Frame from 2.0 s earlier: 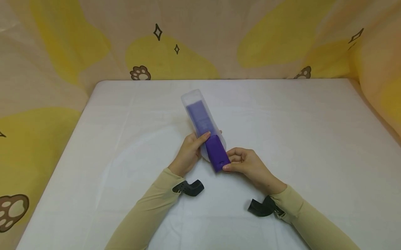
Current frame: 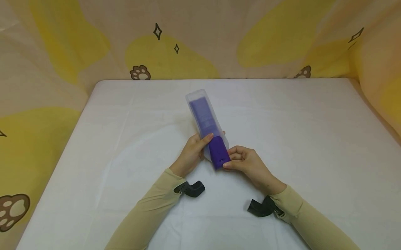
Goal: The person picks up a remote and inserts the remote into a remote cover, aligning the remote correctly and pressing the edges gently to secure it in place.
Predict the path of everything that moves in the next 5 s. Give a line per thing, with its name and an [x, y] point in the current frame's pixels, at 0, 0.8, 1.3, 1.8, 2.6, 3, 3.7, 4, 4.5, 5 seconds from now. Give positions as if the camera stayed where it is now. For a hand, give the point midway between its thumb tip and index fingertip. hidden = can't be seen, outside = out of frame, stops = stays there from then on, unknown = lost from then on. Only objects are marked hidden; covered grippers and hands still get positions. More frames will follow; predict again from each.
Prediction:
right hand: [222, 162] [222, 162] [223, 162] [223, 162] [223, 161] [223, 161] [222, 161] [222, 159] [222, 158] [226, 152]

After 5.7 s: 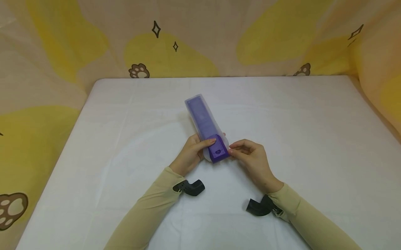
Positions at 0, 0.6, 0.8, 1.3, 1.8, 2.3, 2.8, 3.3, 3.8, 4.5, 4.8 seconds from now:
purple remote control: [207, 128] [207, 130] [207, 129] [209, 130] [211, 132] [212, 134] [212, 135] [211, 135] [212, 136] [209, 132] [205, 128]
translucent silicone remote cover: [207, 127] [207, 128] [207, 129] [208, 130] [210, 131] [211, 133] [211, 135] [211, 135] [212, 135] [209, 132] [205, 128]

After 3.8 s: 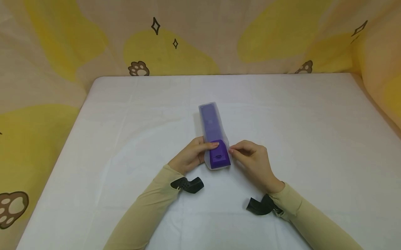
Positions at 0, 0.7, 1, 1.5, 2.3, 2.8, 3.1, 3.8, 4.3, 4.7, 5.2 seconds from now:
purple remote control: [214, 135] [210, 132] [206, 128] [205, 128] [206, 129] [207, 130] [207, 130] [206, 128] [206, 127] [206, 125] [206, 123]
translucent silicone remote cover: [214, 135] [210, 132] [206, 128] [205, 128] [206, 130] [207, 132] [207, 131] [206, 129] [207, 129] [207, 127] [207, 125]
left hand: [217, 142] [215, 139] [211, 135] [209, 132] [209, 132] [210, 133] [212, 136] [212, 136] [211, 135] stops

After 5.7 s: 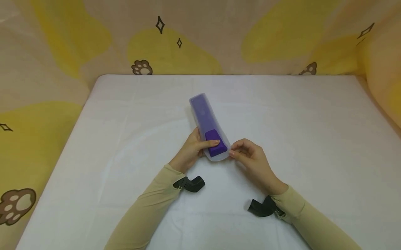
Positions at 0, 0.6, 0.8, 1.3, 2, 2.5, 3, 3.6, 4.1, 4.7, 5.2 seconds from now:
purple remote control: [208, 125] [209, 126] [209, 126] [209, 124] [209, 124] [208, 124] [214, 125] [219, 129] [223, 131] [228, 134] [228, 134]
translucent silicone remote cover: [209, 126] [209, 127] [209, 127] [209, 126] [209, 126] [208, 125] [215, 126] [219, 131] [223, 132] [228, 135] [228, 136]
left hand: [213, 134] [213, 135] [214, 135] [214, 135] [213, 135] [214, 134] [217, 134] [221, 140] [225, 144] [228, 148] [228, 149]

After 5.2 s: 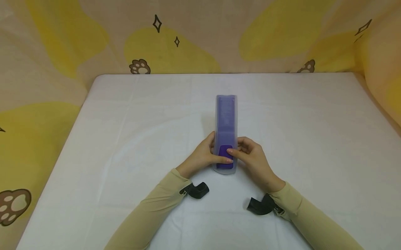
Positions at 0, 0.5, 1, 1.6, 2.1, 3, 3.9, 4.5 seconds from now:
purple remote control: [226, 133] [231, 129] [232, 128] [232, 126] [237, 122] [236, 124] [238, 122] [231, 124]
translucent silicone remote cover: [226, 134] [231, 130] [232, 130] [232, 127] [237, 124] [236, 126] [238, 124] [230, 125]
left hand: [226, 147] [230, 156] [230, 157] [228, 157] [228, 158] [222, 163] [223, 161] [220, 140]
right hand: [227, 147] [232, 143] [231, 142] [231, 142] [235, 138] [236, 138] [238, 135] [231, 143]

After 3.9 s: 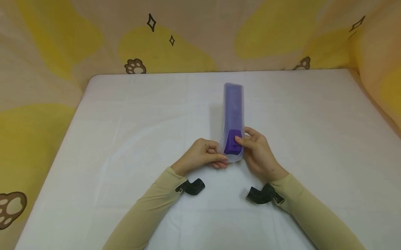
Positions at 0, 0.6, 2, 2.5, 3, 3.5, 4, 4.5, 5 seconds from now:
purple remote control: [234, 120] [227, 123] [218, 111] [219, 118] [217, 122] [217, 123] [221, 122] stops
translucent silicone remote cover: [234, 122] [226, 123] [218, 110] [219, 116] [216, 121] [217, 123] [221, 121] stops
left hand: [219, 160] [217, 138] [212, 111] [213, 114] [210, 115] [211, 117] [213, 121] stops
right hand: [234, 134] [228, 142] [224, 123] [223, 124] [222, 128] [224, 130] [228, 127] stops

